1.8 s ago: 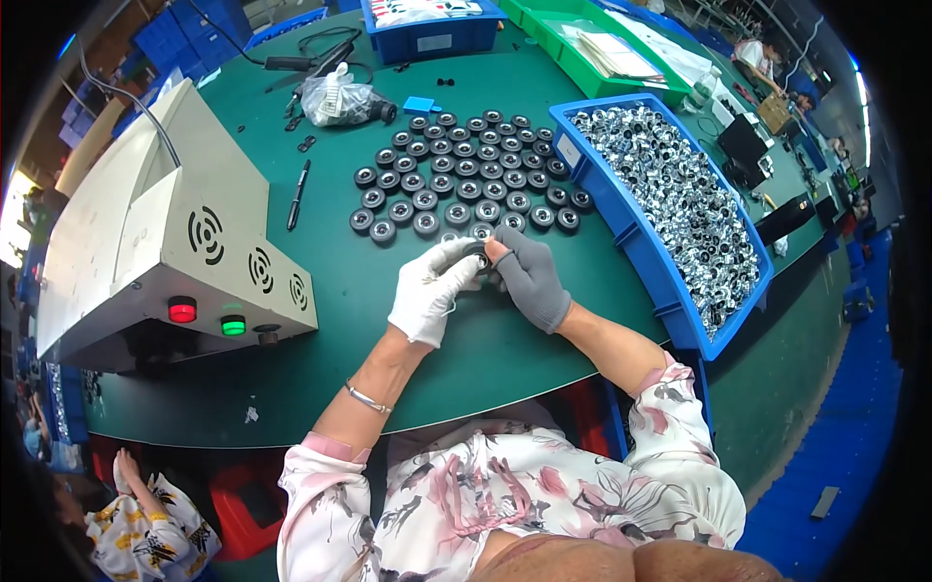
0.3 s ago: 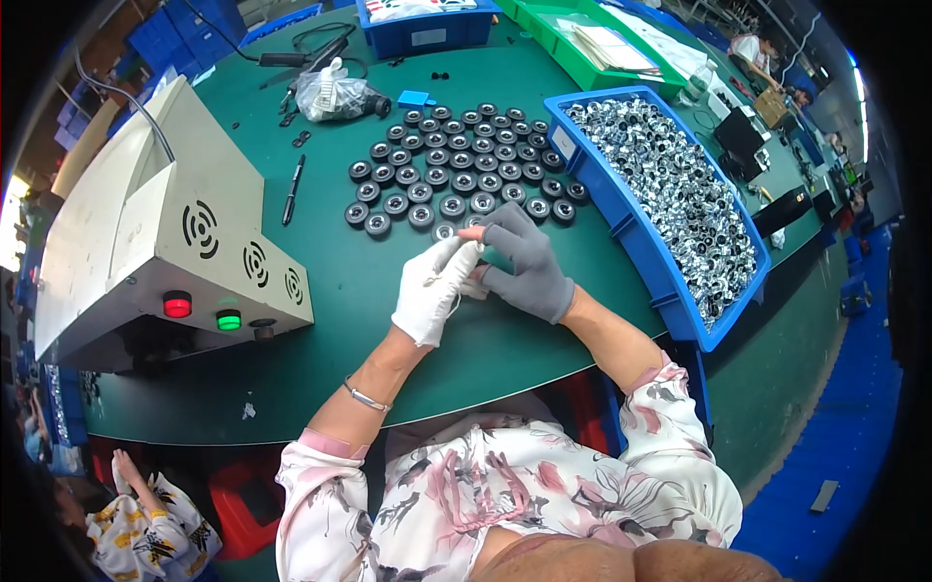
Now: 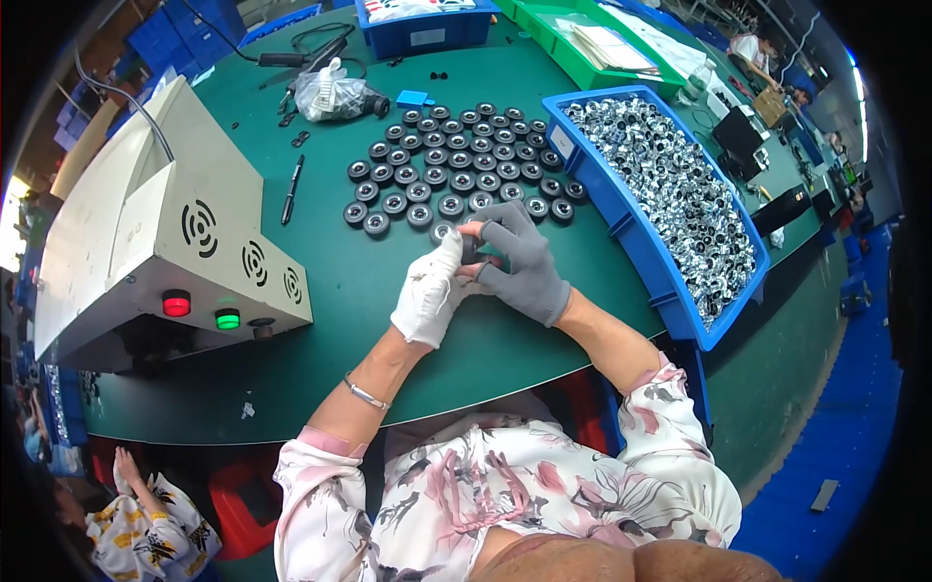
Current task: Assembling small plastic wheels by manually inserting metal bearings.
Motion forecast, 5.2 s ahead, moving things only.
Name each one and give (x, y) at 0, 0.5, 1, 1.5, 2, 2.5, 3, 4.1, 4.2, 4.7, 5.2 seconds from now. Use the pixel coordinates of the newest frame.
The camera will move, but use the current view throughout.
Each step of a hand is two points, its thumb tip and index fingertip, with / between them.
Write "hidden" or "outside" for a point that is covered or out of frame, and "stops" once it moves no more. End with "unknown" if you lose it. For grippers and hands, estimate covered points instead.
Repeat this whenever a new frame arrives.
black plastic wheel: (469, 249) (469, 250) (475, 253) (476, 255) (472, 254) (473, 255) (476, 255) (464, 258) (465, 258) (470, 255) (467, 279)
black plastic wheel: (486, 109) (486, 109) (486, 109) (486, 109) (486, 109) (486, 109) (486, 109) (476, 116) (475, 115) (491, 166) (486, 245)
left hand: (457, 237)/(483, 239) (446, 229)/(480, 237) (451, 235)/(480, 241) (467, 246)/(487, 238) (450, 237)/(478, 237) (445, 234)/(484, 230) (445, 233)/(483, 235) (491, 263)/(466, 239) (493, 267)/(468, 243) (494, 263)/(483, 237) (463, 231)/(489, 241)
right hand: (470, 269)/(466, 230) (465, 273)/(467, 231) (467, 274)/(470, 236) (468, 272)/(471, 237) (465, 273)/(469, 236) (468, 270)/(475, 239) (467, 275)/(472, 238) (483, 116)/(487, 103) (482, 115)/(487, 103) (499, 161)/(483, 142) (485, 266)/(479, 236)

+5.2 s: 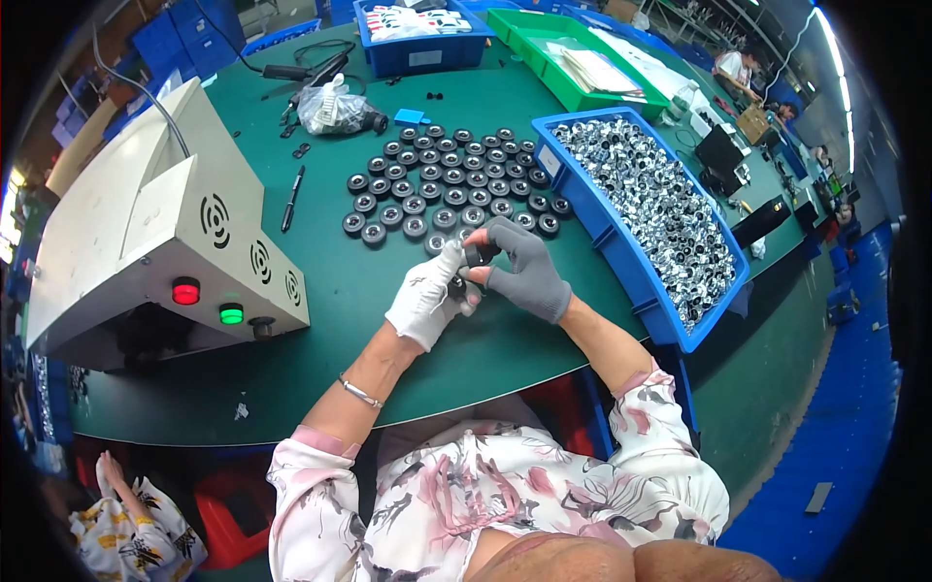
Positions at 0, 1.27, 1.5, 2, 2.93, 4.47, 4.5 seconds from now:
black plastic wheel: (457, 288) (450, 297) (454, 299) (454, 301) (449, 295) (441, 273) (441, 273)
black plastic wheel: (476, 255) (465, 271) (471, 270) (470, 269) (464, 263) (467, 256) (467, 256)
left hand: (455, 242)/(478, 253) (448, 251)/(473, 255) (448, 249)/(474, 252) (444, 249)/(475, 257) (440, 249)/(471, 258) (465, 266)/(461, 255) (465, 266)/(461, 255)
right hand: (475, 276)/(470, 247) (459, 291)/(468, 256) (462, 289)/(472, 255) (458, 291)/(468, 253) (461, 287)/(460, 250) (478, 263)/(457, 242) (478, 263)/(458, 243)

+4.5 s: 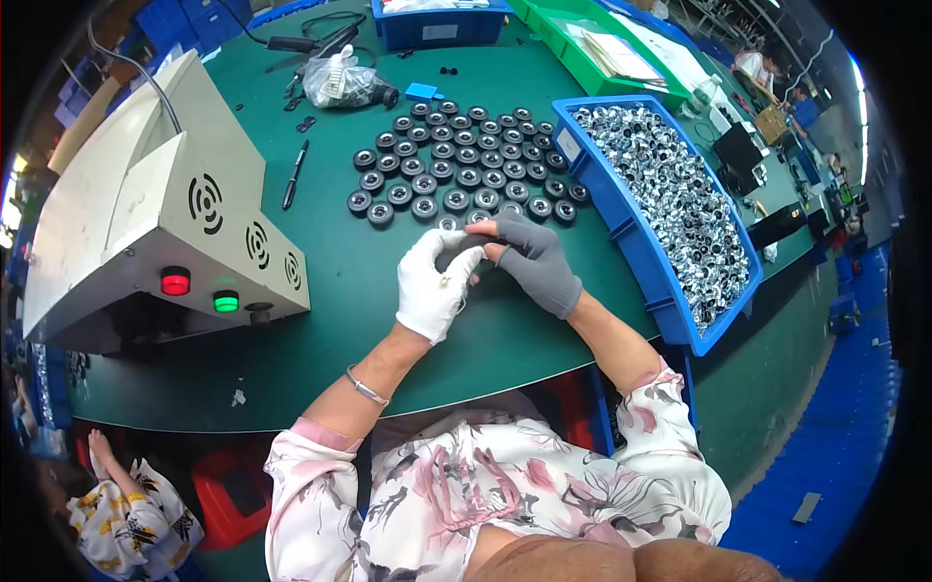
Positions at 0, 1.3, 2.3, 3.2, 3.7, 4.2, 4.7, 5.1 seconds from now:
black plastic wheel: (451, 258) hidden hidden hidden hidden (464, 280) stops
left hand: (477, 252)/(474, 239) (460, 232)/(472, 234) (470, 238)/(471, 222) (495, 254)/(499, 249) (494, 256)/(494, 242) (471, 232)/(493, 238) (469, 233)/(493, 245) (466, 233)/(491, 245)
right hand: (492, 249)/(471, 227) (486, 251)/(478, 232) (482, 254)/(476, 222) (486, 268)/(483, 233) (487, 268)/(486, 237) (484, 270)/(489, 235) (481, 276)/(491, 239) (477, 275)/(485, 238)

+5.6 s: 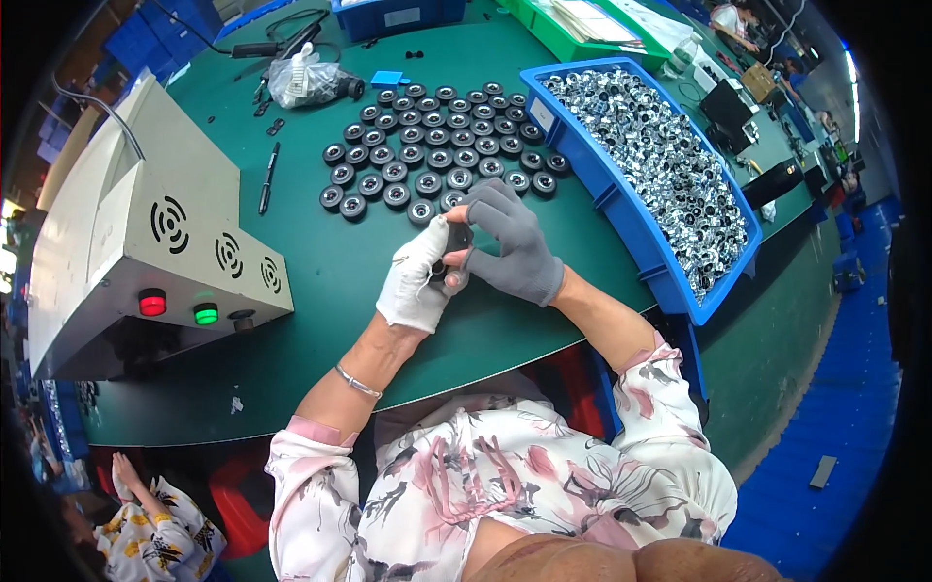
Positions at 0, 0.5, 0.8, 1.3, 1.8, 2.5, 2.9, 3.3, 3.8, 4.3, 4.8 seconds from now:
black plastic wheel: (438, 271) (438, 272) (449, 271) hidden hidden hidden hidden (520, 277) stops
black plastic wheel: (457, 236) (464, 236) (503, 247) (475, 279) (483, 267) (478, 260) (518, 283) (593, 348) (588, 348) (567, 366) (538, 378)
left hand: (437, 220)/(461, 225) (438, 223)/(468, 229) (423, 209)/(481, 239) (441, 224)/(500, 239) (469, 258)/(486, 244) (457, 245)/(480, 238) (462, 248)/(489, 252) (464, 250)/(481, 256) (465, 248)/(481, 251) (563, 378)/(564, 367) (537, 389)/(537, 377)
right hand: (455, 260)/(455, 221) (466, 250)/(448, 223) (508, 254)/(500, 236) (469, 300)/(472, 262) (478, 287)/(477, 250) (471, 279)/(470, 243) (509, 309)/(520, 268) (617, 339)/(577, 326) (612, 340)/(574, 336) (597, 366)/(550, 349) (556, 365)/(543, 371)

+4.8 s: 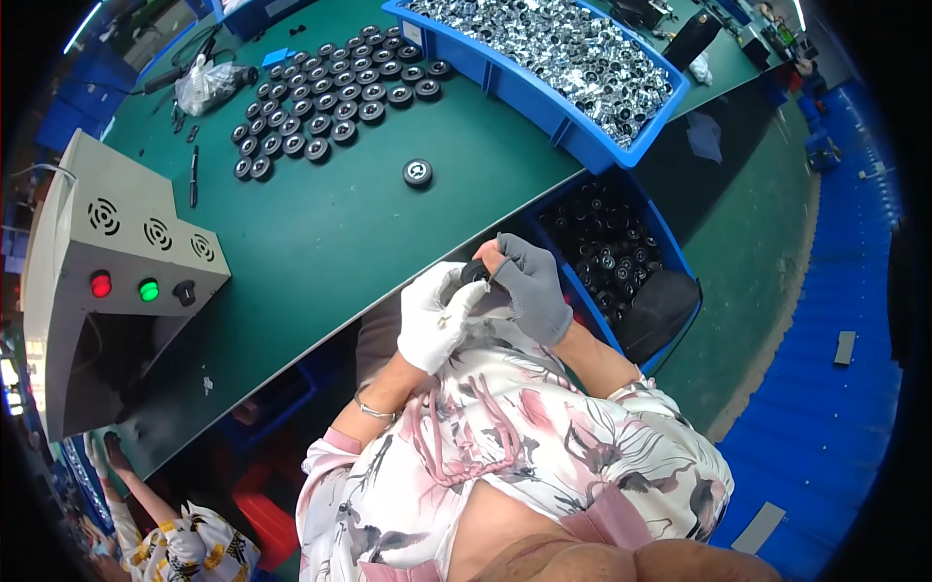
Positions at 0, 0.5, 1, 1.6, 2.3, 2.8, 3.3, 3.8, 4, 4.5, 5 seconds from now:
black plastic wheel: (418, 173) (418, 173) (418, 171) (402, 154) (364, 162) (373, 163) (377, 166) (376, 163) (374, 151) stops
black plastic wheel: (475, 274) (505, 287) (549, 235) hidden hidden hidden hidden hidden hidden hidden hidden
left hand: (478, 286)/(477, 274) (503, 295)/(501, 285) (427, 183)/(414, 163) (406, 166)/(400, 139) (386, 165)/(384, 147) (396, 166)/(392, 150) (396, 168)/(393, 149) (363, 152)/(393, 149) (371, 153)/(386, 148) (378, 159)/(375, 150) (376, 153)/(371, 147)
right hand: (486, 253)/(477, 264) (521, 271)/(509, 277) (534, 225)/(525, 208) (419, 159)/(415, 148) (382, 182)/(361, 149) (377, 184)/(367, 150) (384, 183)/(376, 152) (391, 149)/(371, 143) (390, 148)/(380, 146) (387, 153)/(381, 143) (389, 147)/(382, 136)

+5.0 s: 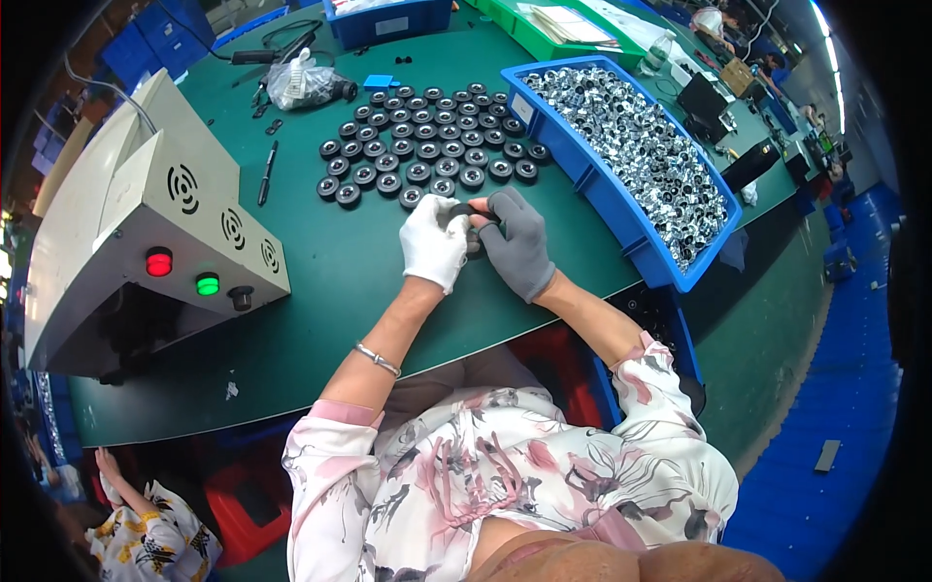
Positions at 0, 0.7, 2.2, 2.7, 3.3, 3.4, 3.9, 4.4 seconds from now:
black plastic wheel: (476, 89) hidden hidden hidden (416, 246) (422, 242) (436, 233) (434, 238)
left hand: (464, 217)/(460, 210) (467, 231)/(464, 219) (220, 271)/(204, 252) (218, 282)/(209, 263) (392, 255)/(413, 246) (405, 243)/(427, 238) (417, 217)/(445, 222) (415, 219)/(443, 226)
right hand: (482, 217)/(479, 206) (482, 212)/(476, 205) (463, 78)/(461, 73) (457, 80)/(464, 74) (424, 274)/(404, 243) (432, 274)/(414, 236) (435, 252)/(432, 213) (438, 254)/(429, 212)

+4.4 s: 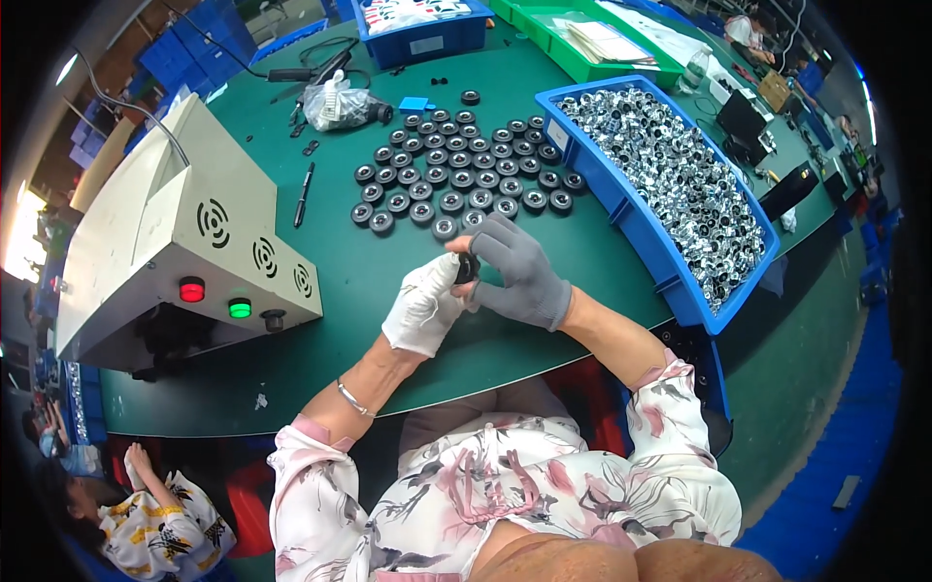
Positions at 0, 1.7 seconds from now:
left hand: (442, 253)/(472, 258) (466, 266)/(466, 259)
right hand: (465, 287)/(456, 246) (489, 247)/(479, 257)

